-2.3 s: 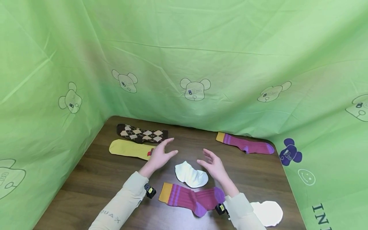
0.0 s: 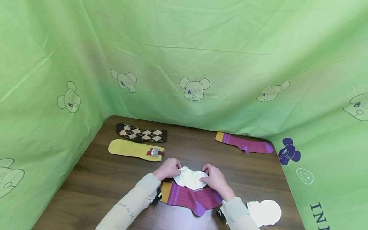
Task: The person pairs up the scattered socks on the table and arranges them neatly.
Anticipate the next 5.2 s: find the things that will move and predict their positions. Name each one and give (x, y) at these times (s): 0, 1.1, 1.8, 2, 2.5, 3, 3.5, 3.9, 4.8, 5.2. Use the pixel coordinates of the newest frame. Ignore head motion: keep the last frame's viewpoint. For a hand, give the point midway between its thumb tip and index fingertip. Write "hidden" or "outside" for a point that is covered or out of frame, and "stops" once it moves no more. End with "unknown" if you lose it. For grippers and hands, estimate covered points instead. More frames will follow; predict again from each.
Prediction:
white ankle sock: (190, 178) (186, 170) (183, 164) (180, 163) (173, 161) (165, 161) (158, 161) (147, 154) (131, 168) (130, 168)
left hand: (183, 173) (178, 162) (170, 157) (166, 156) (158, 154) (152, 153) (144, 155) (132, 147) (116, 163) (115, 164)
right hand: (205, 177) (204, 174) (204, 171) (203, 171) (197, 167) (190, 165) (182, 164) (172, 159) (157, 171) (154, 175)

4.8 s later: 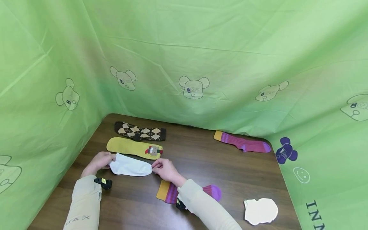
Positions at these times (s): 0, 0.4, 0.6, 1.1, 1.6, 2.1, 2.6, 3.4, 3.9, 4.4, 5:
left hand: (114, 162) (114, 163) (113, 162) (111, 149) (123, 142) (134, 141) (146, 142) (165, 146) (175, 148) (186, 153) (202, 165)
right hand: (156, 170) (153, 173) (153, 173) (157, 166) (166, 158) (173, 153) (183, 151) (199, 152) (213, 154) (227, 155) (244, 159)

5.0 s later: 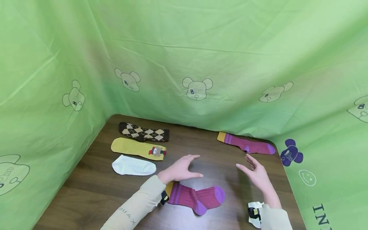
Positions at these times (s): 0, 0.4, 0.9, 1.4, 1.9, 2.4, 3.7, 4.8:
white ankle sock: (258, 211) (258, 211) (258, 211) (258, 211) (261, 211) (249, 206) (242, 198) (236, 181)
left hand: (205, 166) (221, 179) (246, 206) (252, 228) outside (245, 226) (238, 196) (228, 178)
right hand: (248, 160) (257, 164) (269, 169) (277, 189) (276, 205) (265, 201) (261, 194) (257, 175)

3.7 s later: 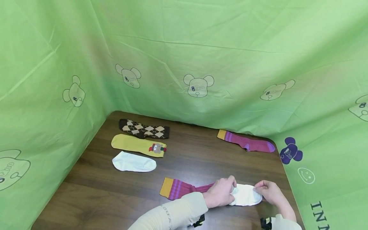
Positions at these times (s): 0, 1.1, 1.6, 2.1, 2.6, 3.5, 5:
white ankle sock: (244, 195) (239, 178) (230, 169) (221, 164) (211, 159) (196, 157) (163, 148)
left hand: (238, 193) (228, 175) (217, 159) (207, 156) (196, 151) (177, 151) (145, 145)
right hand: (260, 192) (257, 173) (249, 170) (238, 172) (233, 169) (222, 164) (188, 151)

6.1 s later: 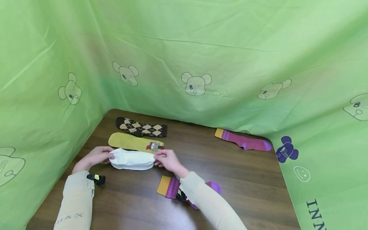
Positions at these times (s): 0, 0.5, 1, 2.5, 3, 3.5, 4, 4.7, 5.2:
left hand: (117, 157) (117, 158) (116, 158) (139, 143) (148, 142) (158, 146) (165, 153) (173, 169) (173, 180)
right hand: (157, 158) (153, 163) (150, 165) (171, 149) (182, 146) (192, 146) (202, 150) (211, 163) (215, 179)

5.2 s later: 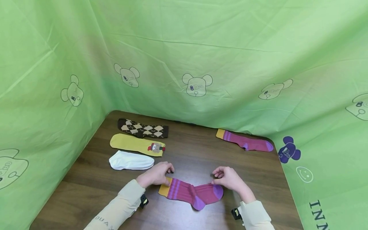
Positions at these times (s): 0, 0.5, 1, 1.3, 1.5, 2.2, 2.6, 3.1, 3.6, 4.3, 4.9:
magenta sock with orange cuff: (191, 194) (191, 193) (192, 193) (192, 193) (192, 193) (192, 193) (189, 196) (187, 188) (184, 180) (178, 175) (171, 175)
left hand: (175, 180) (175, 183) (174, 185) (173, 186) (173, 186) (172, 185) (168, 180) (164, 173) (163, 166) (152, 164) (142, 164)
right hand: (217, 180) (218, 186) (217, 188) (217, 188) (217, 188) (218, 189) (219, 189) (220, 184) (216, 181) (213, 181) (210, 182)

